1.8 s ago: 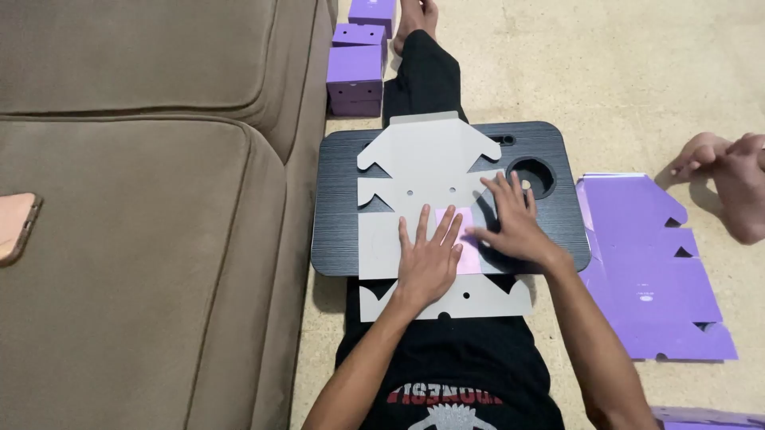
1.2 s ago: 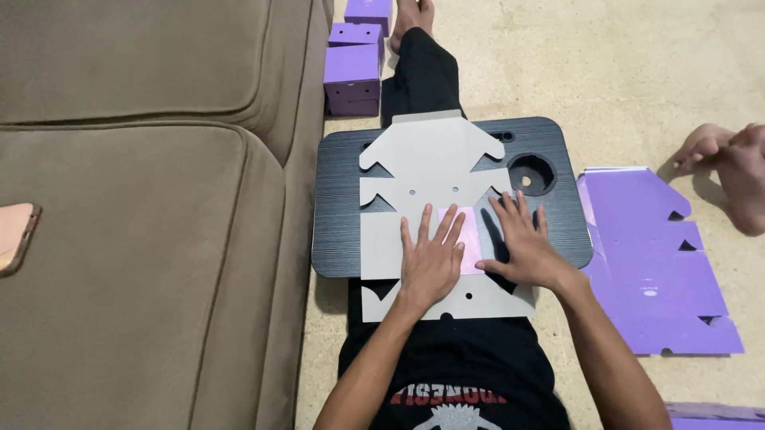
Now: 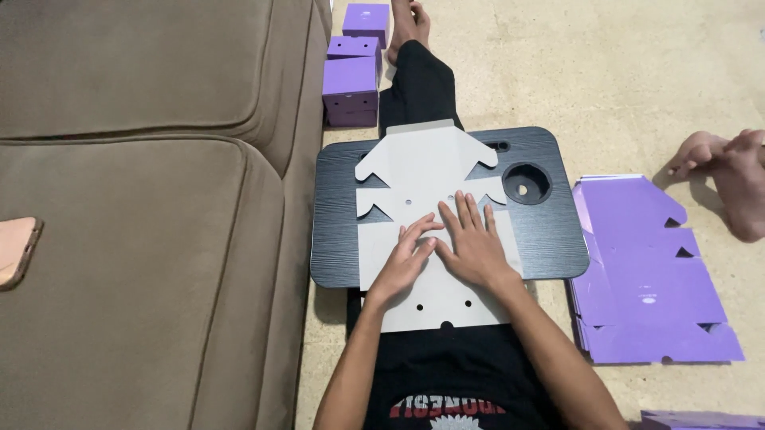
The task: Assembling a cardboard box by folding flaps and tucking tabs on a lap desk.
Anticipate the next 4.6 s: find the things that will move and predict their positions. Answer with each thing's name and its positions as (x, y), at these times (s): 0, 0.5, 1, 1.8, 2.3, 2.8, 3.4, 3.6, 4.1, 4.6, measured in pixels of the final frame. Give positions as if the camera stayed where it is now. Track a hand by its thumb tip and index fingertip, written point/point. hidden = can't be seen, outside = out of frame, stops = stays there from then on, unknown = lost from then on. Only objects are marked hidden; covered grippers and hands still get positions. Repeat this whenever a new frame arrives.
left hand: (436, 235)/(446, 224) (389, 239)/(388, 219) (389, 225)/(367, 203) (421, 243)/(433, 213) (412, 255)/(415, 229) (415, 288)/(414, 226) (414, 261)/(413, 228) (415, 285)/(412, 228) (410, 247)/(412, 229) (416, 290)/(410, 227)
right hand: (430, 237)/(439, 205) (429, 235)/(439, 206) (433, 232)/(436, 203) (422, 258)/(427, 219) stops

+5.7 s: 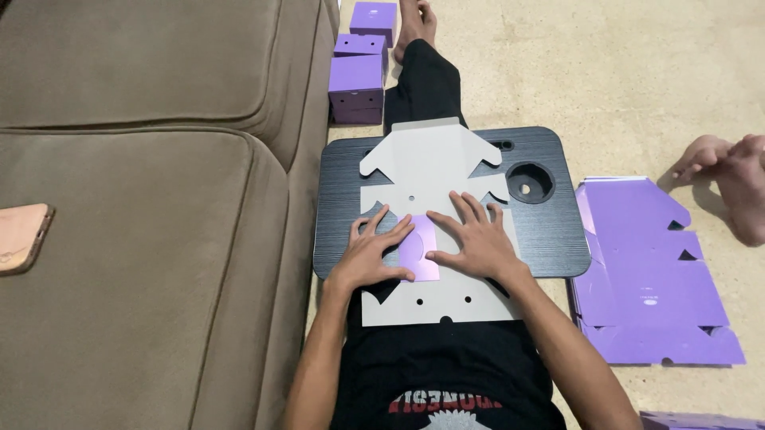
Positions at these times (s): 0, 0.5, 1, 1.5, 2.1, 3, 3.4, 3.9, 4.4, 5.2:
flat purple and white cardboard box blank: (434, 215) (434, 216) (433, 215) (434, 215) (434, 214) (435, 212) (427, 203) stops
left hand: (417, 284)/(414, 224) (417, 251)/(415, 226) (419, 262)/(414, 224) (417, 283)/(414, 226) (417, 257)/(415, 224) (439, 271)/(434, 250) (411, 253)/(388, 237) (481, 267)/(465, 235) stops
right hand: (422, 257)/(427, 215) (423, 256)/(427, 216) (423, 257)/(427, 216) (423, 256)/(427, 217) (424, 255)/(427, 216) (449, 222)/(437, 206) (444, 209)/(436, 190) (502, 235)/(513, 220) (501, 251)/(509, 236) (485, 320)/(494, 262)

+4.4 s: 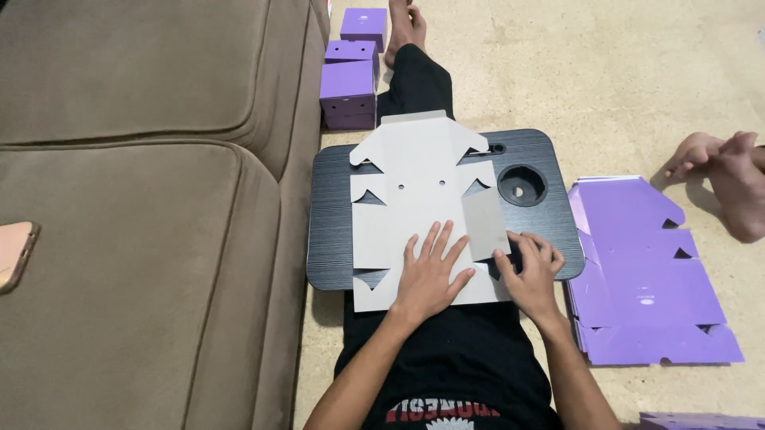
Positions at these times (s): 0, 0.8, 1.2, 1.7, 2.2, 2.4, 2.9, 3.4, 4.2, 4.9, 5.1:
left hand: (475, 269)/(466, 238) (475, 268)/(467, 239) (474, 268)/(466, 239) (475, 268)/(466, 238) (479, 281)/(466, 239) (478, 280)/(465, 238) (474, 268)/(454, 217) (453, 251)/(456, 224) stops
right hand: (497, 252)/(505, 237) (483, 322)/(490, 264) (484, 303)/(487, 261) (477, 293)/(482, 252) (477, 309)/(482, 252) (475, 309)/(479, 250) (464, 308)/(467, 253) (470, 252)/(466, 244) (464, 234)/(480, 186) (458, 228)/(457, 212) (461, 248)/(462, 236)

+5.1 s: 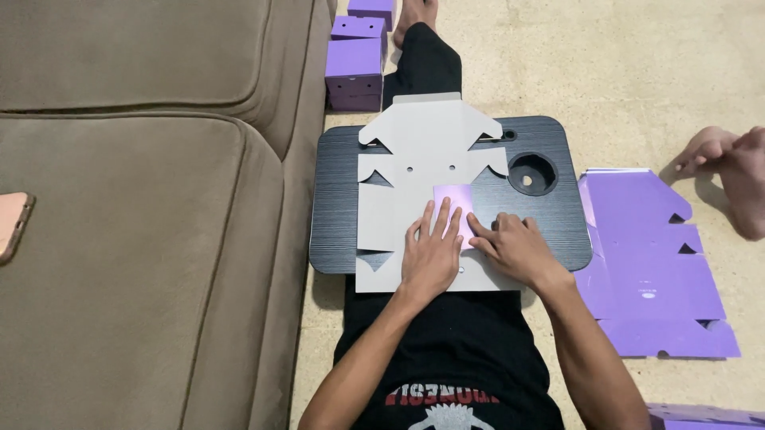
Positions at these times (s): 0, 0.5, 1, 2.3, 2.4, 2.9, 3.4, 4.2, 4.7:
left hand: (460, 236)/(460, 211) (460, 236)/(462, 211) (462, 234)/(465, 205) (391, 231)/(367, 222) (400, 232)/(386, 220) (410, 219)/(413, 206) (413, 221)/(407, 191) (436, 244)/(431, 201) (419, 278)/(412, 242)
right hand: (468, 238)/(468, 225) (472, 267)/(472, 250) (467, 273)/(471, 268) (449, 254)/(447, 216) (448, 254)/(444, 213) (451, 257)/(433, 227) (448, 253)/(433, 227) (463, 302)/(439, 230) (450, 260)/(455, 248)

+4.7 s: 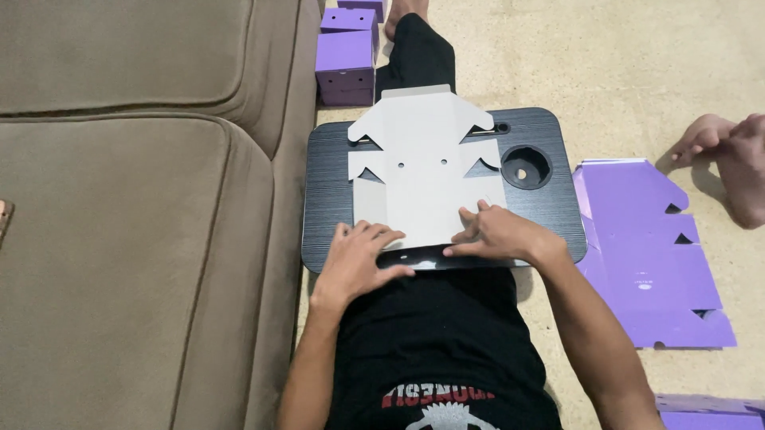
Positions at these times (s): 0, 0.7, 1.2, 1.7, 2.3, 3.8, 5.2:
flat purple and white cardboard box blank: (424, 182) (423, 179) (424, 182) (424, 182) (425, 183) (425, 183) (443, 186)
left hand: (412, 274)/(404, 237) (387, 241)/(398, 227) (401, 246)/(401, 230) (401, 242)/(402, 228) (402, 243)/(403, 226) (402, 247)/(404, 228) (425, 246)/(399, 215)
right hand: (442, 255)/(448, 243) (446, 229)/(450, 183) (402, 242)/(415, 189) (395, 251)/(420, 182) (398, 250)/(424, 182) (426, 250)/(452, 179) (479, 273)/(484, 269)

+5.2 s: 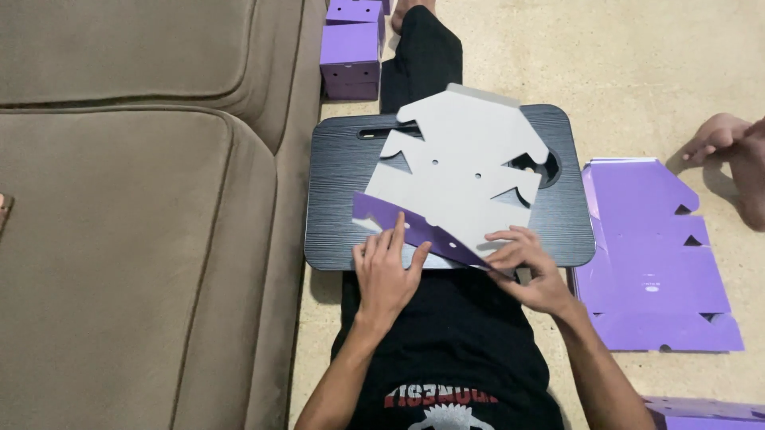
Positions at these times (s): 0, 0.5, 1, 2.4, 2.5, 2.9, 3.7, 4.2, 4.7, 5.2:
flat purple and white cardboard box blank: (449, 185) (491, 206) (490, 195) stops
left hand: (430, 246)/(404, 214) (392, 233)/(381, 196) (417, 260)/(411, 217) (387, 226)/(401, 206) (385, 226)/(399, 206) (394, 230)/(398, 205) stops
right hand: (485, 274)/(490, 270) (420, 288)/(415, 257) (413, 252)/(408, 216) (397, 226)/(414, 218) (390, 230)/(412, 199) (385, 233)/(415, 180) (385, 225)/(420, 178) (402, 233)/(420, 179) (388, 233)/(423, 175) (405, 234)/(421, 181)

